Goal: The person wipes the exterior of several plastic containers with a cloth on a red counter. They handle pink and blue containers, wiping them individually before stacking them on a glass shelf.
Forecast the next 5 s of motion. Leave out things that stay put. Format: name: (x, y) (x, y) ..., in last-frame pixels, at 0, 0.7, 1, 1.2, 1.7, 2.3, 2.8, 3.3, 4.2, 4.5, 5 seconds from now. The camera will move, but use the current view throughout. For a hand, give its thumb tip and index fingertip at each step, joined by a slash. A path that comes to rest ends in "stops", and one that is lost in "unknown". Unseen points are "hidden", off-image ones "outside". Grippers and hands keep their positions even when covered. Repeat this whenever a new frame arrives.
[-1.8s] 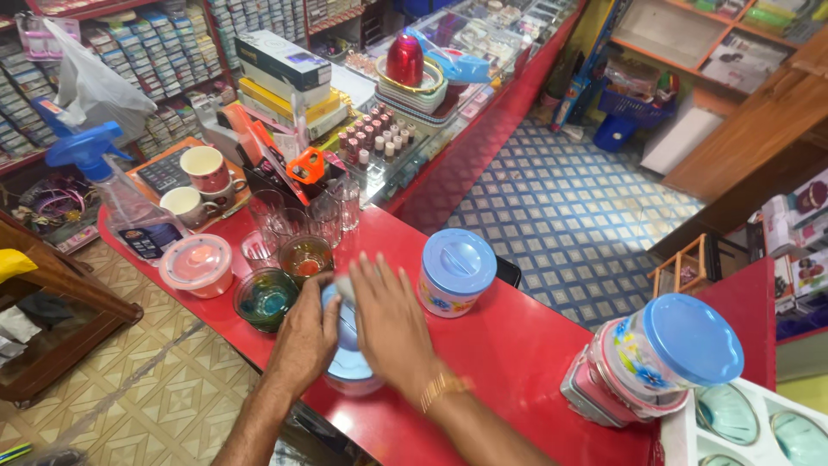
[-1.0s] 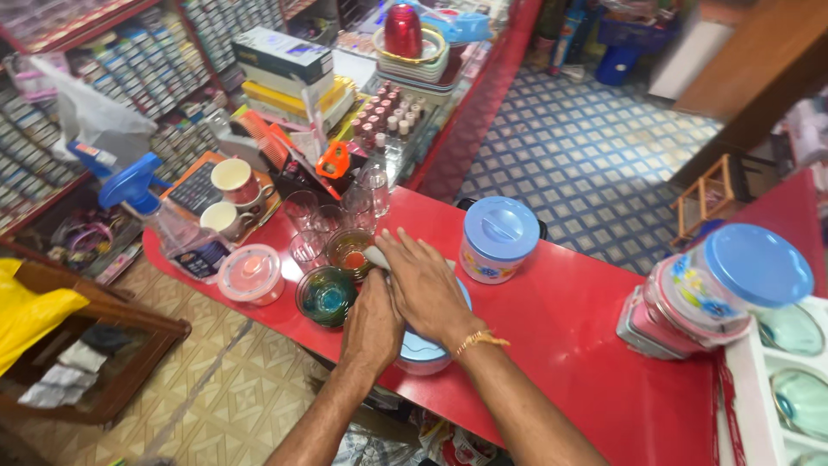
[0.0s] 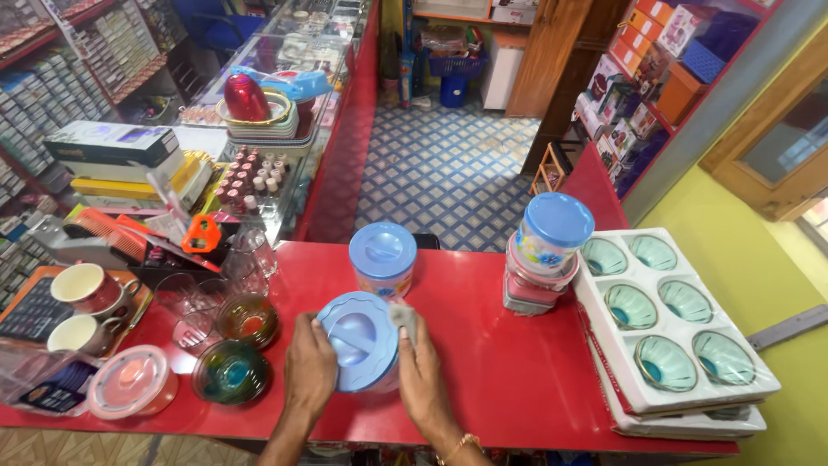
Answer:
large floral plastic container with blue lid: (362, 343) (407, 335) (403, 345) (388, 349) (395, 355) (388, 323) (367, 330) (368, 329) (368, 326) (382, 331) (389, 329)
small grey cloth: (405, 320) (365, 359) (383, 320) (403, 300) (365, 300) (413, 295) (333, 349) (312, 319) (417, 300) (385, 292) (352, 299)
left hand: (315, 320)/(319, 319) (393, 395)/(358, 313) (394, 403)/(348, 311) (382, 404)/(347, 309) (378, 409)/(356, 314) (389, 386)/(335, 309) (369, 371)/(328, 297) (376, 370)/(336, 296) (390, 373)/(341, 282) (384, 374)/(323, 299) (385, 382)/(334, 296)
right hand: (403, 329)/(403, 303) (388, 372)/(378, 333) (390, 333)/(387, 301) (400, 321)/(397, 302) (364, 309)/(380, 318) (414, 312)/(422, 294) (344, 379)/(346, 341) (334, 326)/(323, 285) (421, 299)/(410, 283) (388, 317)/(382, 294) (368, 313)/(362, 285)

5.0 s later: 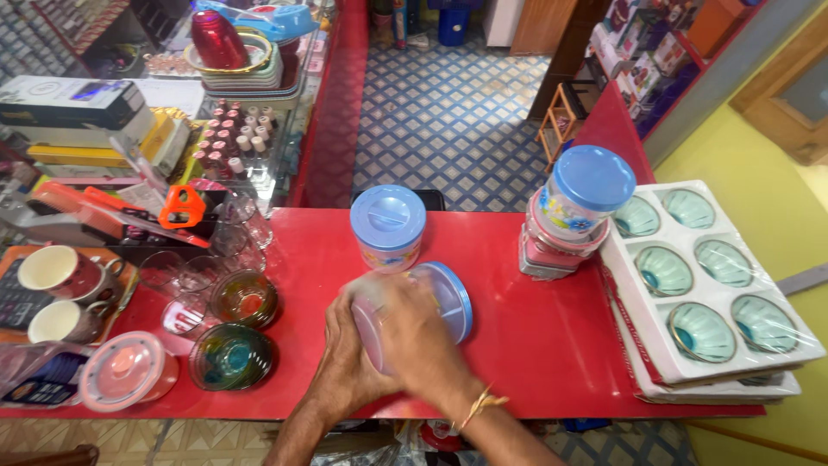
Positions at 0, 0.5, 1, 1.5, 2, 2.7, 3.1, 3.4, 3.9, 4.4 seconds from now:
large floral plastic container with blue lid: (411, 317) (405, 317) (381, 301) (368, 307) (382, 317) (436, 331) (464, 338) (449, 332) (450, 324) (455, 329)
small grey cloth: (369, 291) (419, 254) (384, 258) (323, 268) (428, 273) (484, 268) (476, 285) (423, 302) (382, 304) (409, 282)
left hand: (411, 374)/(348, 286) (394, 373)/(386, 268) (393, 349)/(342, 259) (385, 349)/(331, 272) (314, 292)/(347, 291) (456, 312)/(430, 274) (461, 367)/(425, 280) (430, 379)/(401, 285) (435, 381)/(408, 289) (441, 384)/(403, 288)
right hand: (388, 306)/(379, 274) (417, 275)/(413, 264) (382, 299)/(370, 262) (334, 284)/(328, 242) (429, 279)/(421, 269) (485, 275)/(482, 270) (485, 298)/(485, 280) (441, 324)/(432, 291) (400, 309)/(401, 286) (425, 285)/(434, 283)

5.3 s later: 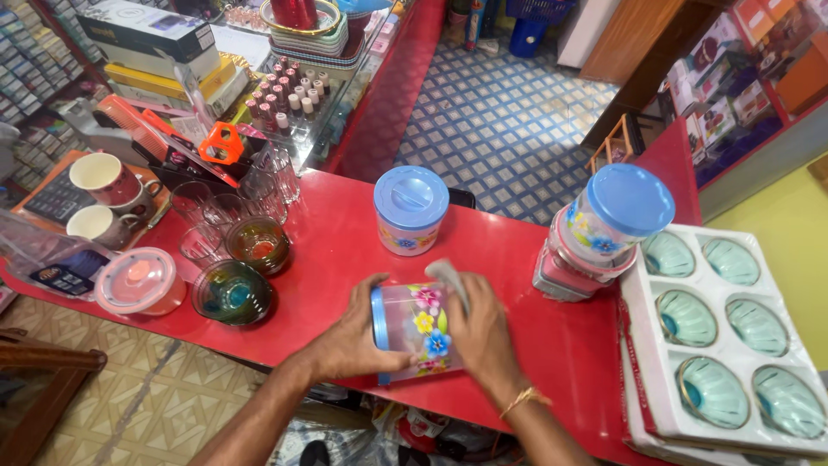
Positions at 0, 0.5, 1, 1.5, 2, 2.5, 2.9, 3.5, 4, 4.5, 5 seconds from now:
large floral plastic container with blue lid: (422, 333) (394, 315) (359, 309) (358, 314) (384, 283) (387, 276) (394, 283) (396, 286) (394, 294) (386, 306) (390, 310)
small grey cloth: (448, 277) (439, 252) (336, 242) (402, 262) (451, 266) (448, 287) (390, 224) (388, 255) (378, 333) (377, 297) (436, 310)
left hand: (407, 362)/(380, 272) (371, 355)/(350, 257) (334, 354)/(321, 253) (331, 354)/(313, 268) (371, 337)/(416, 229) (399, 286)/(393, 226) (394, 254)/(386, 233) (382, 255)/(377, 231) (381, 259)/(378, 239) (355, 263)/(356, 254) (357, 271)/(361, 270)
right hand: (451, 283)/(451, 272) (434, 268)/(430, 255) (333, 258)/(349, 249) (406, 260)/(410, 284) (452, 274)/(452, 265) (446, 299)/(439, 288) (407, 230)/(387, 239) (417, 269)/(415, 232) (407, 358)/(398, 313) (405, 324)/(403, 280) (430, 324)/(428, 298)

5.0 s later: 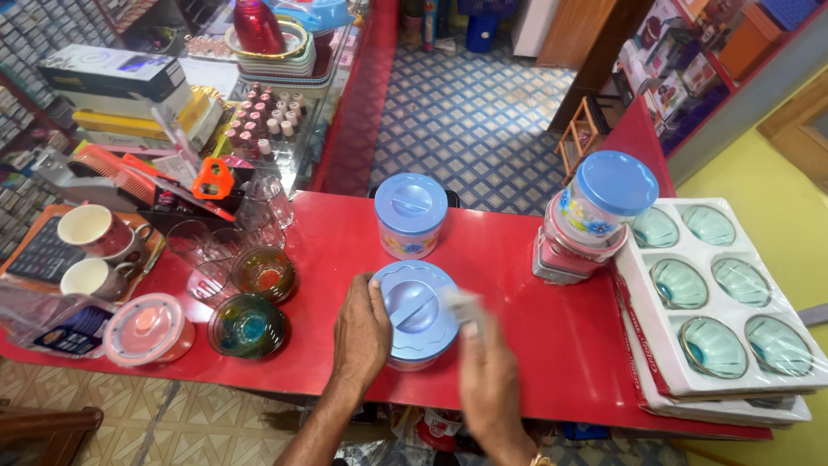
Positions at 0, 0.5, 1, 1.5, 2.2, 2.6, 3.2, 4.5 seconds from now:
large floral plastic container with blue lid: (411, 315) (458, 328) (446, 335) (463, 338) (444, 319) (432, 309) (418, 311) (411, 348)
small grey cloth: (461, 306) (385, 332) (423, 327) (410, 299) (476, 267) (474, 329) (384, 311) (454, 302)
left hand: (374, 283)/(375, 281) (398, 305)/(407, 292) (440, 361)/(388, 280) (457, 389)/(411, 301) (454, 361)/(402, 287) (416, 281)/(395, 263) (390, 292)/(395, 267) (385, 321)/(349, 303)
right hand: (458, 319)/(449, 295) (410, 352)/(405, 305) (446, 345)/(439, 307) (426, 301)/(435, 297) (482, 272)/(461, 283) (474, 326)/(455, 316) (410, 318)/(410, 275) (458, 317)/(452, 307)

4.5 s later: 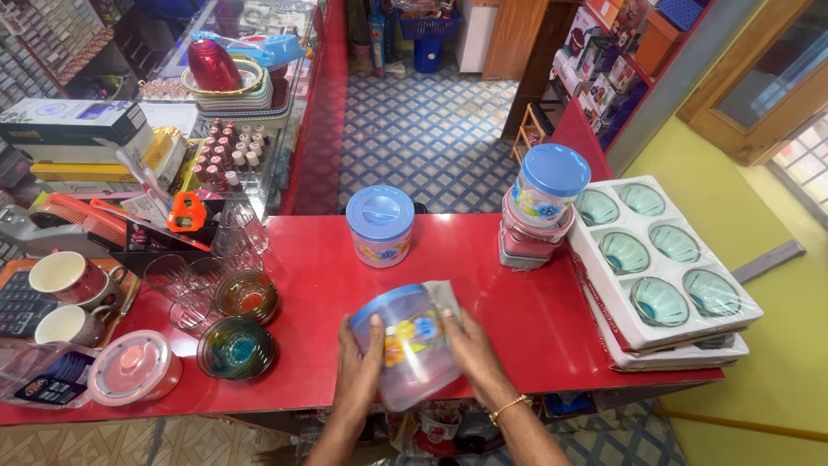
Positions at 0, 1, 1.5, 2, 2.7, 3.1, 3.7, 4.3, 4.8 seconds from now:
large floral plastic container with blue lid: (408, 344) (396, 324) (389, 323) (399, 328) (399, 332) (395, 338) (419, 339) (405, 304) (398, 314)
small grey cloth: (442, 299) (376, 262) (382, 259) (418, 292) (346, 339) (362, 292) (447, 278) (444, 296) (396, 267)
left hand: (382, 319)/(346, 310) (363, 306)/(360, 290) (356, 298)/(354, 289) (343, 312)/(358, 306) (393, 394)/(357, 310) (394, 388)/(334, 312) (401, 368)/(351, 294) (407, 363)/(417, 271) (375, 296)/(371, 263)
right hand: (448, 311)/(441, 305) (394, 286)/(387, 255) (398, 288)/(390, 253) (428, 316)/(426, 278) (367, 361)/(359, 329) (362, 296)/(373, 294) (450, 290)/(425, 294) (446, 298)/(435, 288) (407, 276)/(401, 246)

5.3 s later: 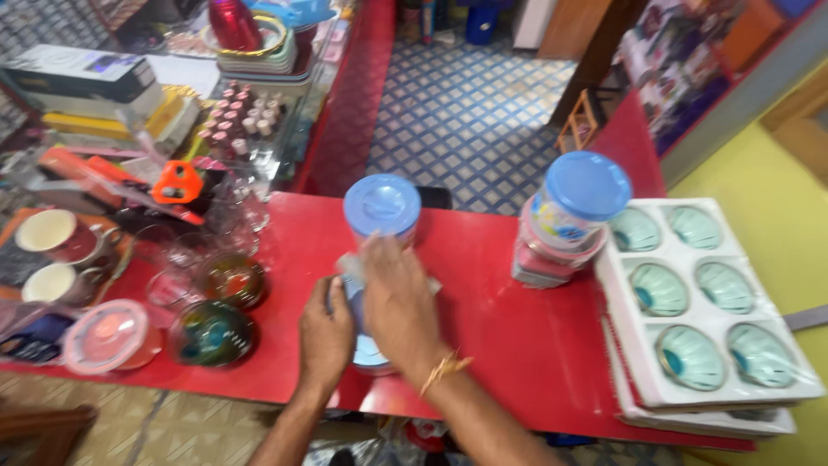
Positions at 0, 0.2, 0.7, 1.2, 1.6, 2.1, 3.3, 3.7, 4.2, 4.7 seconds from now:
large floral plastic container with blue lid: (378, 318) (373, 315) (362, 333) (351, 342) (355, 331) (339, 354) (374, 350) (374, 340) (377, 330) (380, 333)
small grey cloth: (353, 269) (363, 307) (388, 325) (334, 268) (342, 291) (400, 362) (331, 316) (296, 346) (322, 299) (408, 300)
left hand: (334, 281)/(339, 277) (334, 278)/(339, 277) (348, 276)/(346, 273) (321, 293)/(328, 290) (322, 285)/(331, 286) (339, 278)/(332, 271) (330, 283)/(345, 294) (327, 385)/(338, 284) (346, 374)/(336, 273) (363, 382)/(334, 281)
right hand: (368, 287)/(364, 244) (382, 322)/(369, 278) (403, 351)/(392, 311) (343, 295)/(346, 254) (356, 320)/(351, 274) (396, 366)/(409, 338) (345, 348)/(353, 302) (313, 363)/(308, 319) (346, 304)/(351, 287) (415, 326)/(422, 290)

